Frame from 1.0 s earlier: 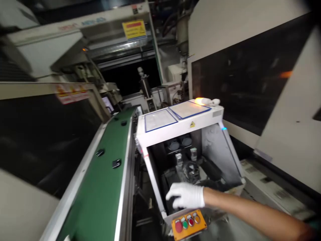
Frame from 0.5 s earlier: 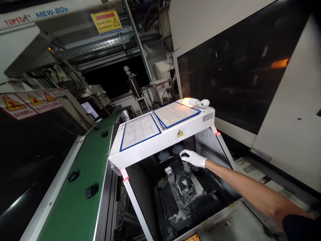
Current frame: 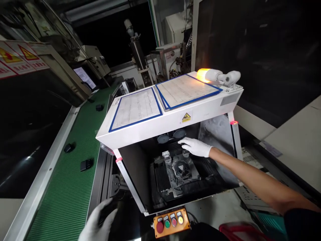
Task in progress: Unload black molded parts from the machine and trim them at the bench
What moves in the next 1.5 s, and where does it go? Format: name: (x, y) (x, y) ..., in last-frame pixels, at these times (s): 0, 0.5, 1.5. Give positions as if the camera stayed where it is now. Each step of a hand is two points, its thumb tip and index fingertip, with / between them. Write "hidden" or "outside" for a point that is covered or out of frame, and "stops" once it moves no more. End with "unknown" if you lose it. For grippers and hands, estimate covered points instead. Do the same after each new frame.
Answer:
black molded part: (107, 212) (159, 159) hidden
left hand: (112, 212)/(109, 201) (158, 162)/(160, 155) (168, 155)/(169, 149)
right hand: (183, 146)/(179, 143) (185, 153)/(183, 147) (183, 154)/(183, 146)

